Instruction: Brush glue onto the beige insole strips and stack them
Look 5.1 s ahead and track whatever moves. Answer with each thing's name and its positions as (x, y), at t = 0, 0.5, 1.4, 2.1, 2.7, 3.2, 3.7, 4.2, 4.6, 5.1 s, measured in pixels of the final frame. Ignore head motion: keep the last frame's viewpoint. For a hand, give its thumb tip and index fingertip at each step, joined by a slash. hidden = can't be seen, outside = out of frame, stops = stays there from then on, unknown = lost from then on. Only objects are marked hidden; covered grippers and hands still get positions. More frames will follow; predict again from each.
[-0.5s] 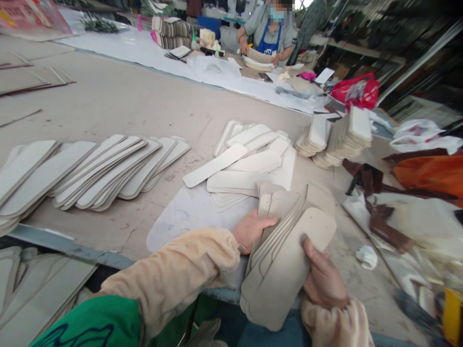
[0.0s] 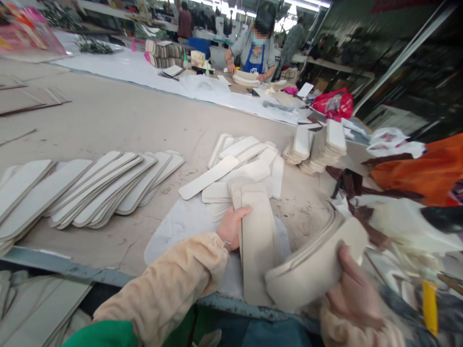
thick stack of beige insole strips: (282, 253) (261, 242) (261, 246) (262, 247) (271, 250) (264, 242) (262, 246) (258, 226) (240, 232) (249, 244)
left hand: (255, 209)/(254, 204) (252, 205)/(252, 203) (253, 214)/(255, 206) (261, 213)/(260, 202) (257, 207)/(256, 203) (255, 208)/(254, 201) (263, 216)/(260, 205) (261, 217)/(256, 210) (210, 235)/(199, 197) (227, 286)/(225, 223)
right hand: (342, 244)/(327, 234) (284, 241)/(282, 225) (266, 245)/(274, 229) (271, 243)/(279, 233) (288, 240)/(285, 235) (293, 233)/(289, 212) (277, 235)/(279, 221) (246, 246)/(260, 222) (285, 255)/(275, 238) (276, 261)/(275, 245)

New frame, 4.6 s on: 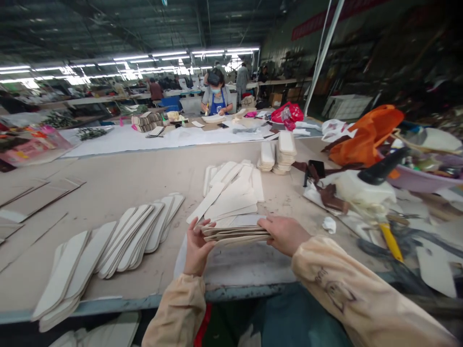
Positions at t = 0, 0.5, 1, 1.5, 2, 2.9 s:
thick stack of beige insole strips: (236, 234) (248, 243) (264, 247) (277, 244) (270, 241) (266, 245)
left hand: (215, 241)/(202, 220) (238, 274)/(225, 232) (245, 257)/(241, 235) (246, 255)/(244, 241) (246, 253)/(242, 237) (242, 239)/(236, 235)
right hand: (272, 240)/(263, 230) (272, 248)/(268, 237) (299, 249)/(289, 242) (311, 256)/(304, 224) (306, 238)/(301, 214) (291, 237)/(294, 218)

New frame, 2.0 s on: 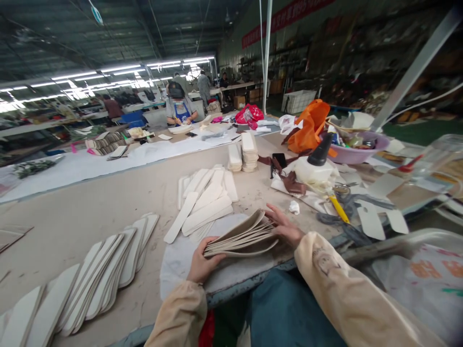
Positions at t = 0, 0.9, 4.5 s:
thick stack of beige insole strips: (242, 238) (239, 243) (263, 310)
left hand: (224, 255)/(219, 241) (219, 243)/(213, 241) outside/(301, 332)
right hand: (274, 226)/(269, 205) (262, 228)/(264, 210) outside

